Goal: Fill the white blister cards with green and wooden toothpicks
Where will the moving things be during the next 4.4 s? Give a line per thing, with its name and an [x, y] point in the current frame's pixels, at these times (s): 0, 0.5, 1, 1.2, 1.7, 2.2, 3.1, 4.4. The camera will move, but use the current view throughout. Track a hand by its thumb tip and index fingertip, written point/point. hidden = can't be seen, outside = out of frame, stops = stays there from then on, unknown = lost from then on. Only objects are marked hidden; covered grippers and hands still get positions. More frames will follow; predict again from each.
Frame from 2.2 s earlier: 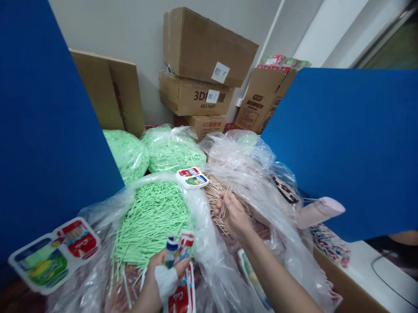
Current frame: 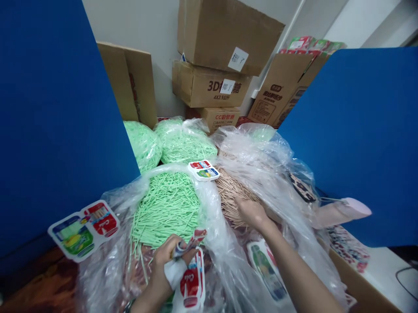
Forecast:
white cola and lime printed pack: [189, 243] [192, 243] [181, 243] [177, 264] [165, 287] [183, 297] [191, 289] [188, 282]
left hand: [192, 249]/[183, 258] [197, 252]/[194, 250] [188, 254]/[185, 243] [176, 263]/[168, 270] [169, 284]/[161, 294] [182, 312]/outside [188, 304]/[172, 308] [186, 298]/[169, 304]
right hand: [243, 207]/[237, 205] [212, 216]/[224, 190] [197, 232]/[189, 227] [187, 254]/[186, 247] [174, 265]/[176, 267] [193, 239]/[192, 237] [193, 236]/[193, 238] [199, 220]/[187, 215]

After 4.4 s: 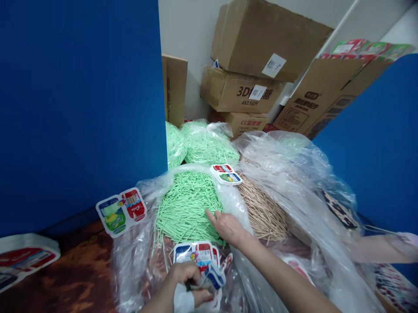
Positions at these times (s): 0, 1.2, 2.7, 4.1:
white cola and lime printed pack: [210, 278] [197, 231] [194, 222] [124, 210]
white cola and lime printed pack: [196, 264] [196, 264] [196, 264] [195, 275]
left hand: [208, 293]/[192, 294] [193, 244]/[182, 252] [184, 227]/[181, 221] [124, 210]/[105, 202]
right hand: [219, 221]/[208, 214] [225, 189]/[219, 188] [210, 209]/[209, 210] [205, 259]/[207, 243]

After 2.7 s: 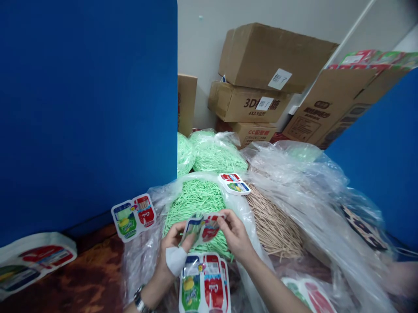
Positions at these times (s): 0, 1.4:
white cola and lime printed pack: [202, 230] [136, 214]
left hand: [193, 234]/[189, 228] [137, 214]/[120, 206]
right hand: [219, 218]/[217, 218] [213, 271]/[214, 254]

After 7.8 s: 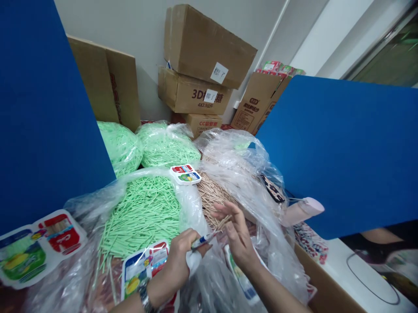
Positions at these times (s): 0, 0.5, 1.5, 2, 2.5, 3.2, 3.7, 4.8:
white cola and lime printed pack: [206, 239] [188, 236] [169, 249] [169, 249] [163, 252] [136, 297] [138, 278] [104, 308]
left hand: [207, 243]/[199, 254] [193, 242]/[188, 243] [178, 245]/[177, 240] [178, 255]/[174, 245] [174, 255]/[170, 243] [145, 297]/outside [145, 291]/[131, 312] outside
right hand: [229, 220]/[225, 203] [221, 209]/[216, 209] [214, 212]/[213, 195] [202, 218]/[208, 198] [185, 229]/[181, 223] [140, 287]/[155, 287] [134, 288]/[153, 281] [118, 235]/[124, 235]

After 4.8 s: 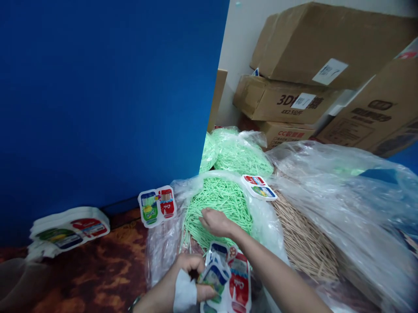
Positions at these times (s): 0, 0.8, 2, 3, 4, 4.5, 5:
white cola and lime printed pack: [214, 278] [214, 223] [215, 223] [163, 205] stops
white cola and lime printed pack: [232, 280] [232, 280] [232, 280] [231, 260] [252, 265] [244, 260] [247, 256]
left hand: [213, 293]/[197, 285] [212, 236]/[202, 244] [209, 232]/[207, 220] [211, 253]/[204, 221] [256, 282]/[242, 282] [255, 277]/[248, 278] [257, 271]/[250, 272]
right hand: [200, 218]/[202, 220] [246, 194]/[237, 196] [227, 211]/[225, 210] [242, 239]/[241, 244] [271, 259]/[260, 252] [308, 256]/[301, 254] unknown

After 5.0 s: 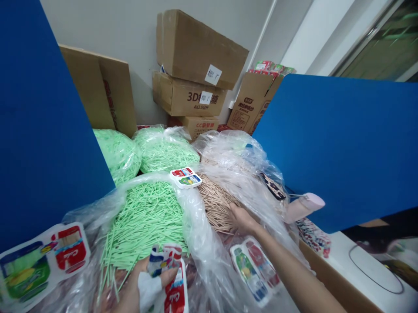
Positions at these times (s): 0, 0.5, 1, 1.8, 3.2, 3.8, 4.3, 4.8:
white cola and lime printed pack: [165, 260] [193, 238] [196, 232] [201, 222] [153, 297] [145, 253] [146, 239] [142, 237]
left hand: [177, 268]/[174, 271] [202, 244]/[200, 243] unknown

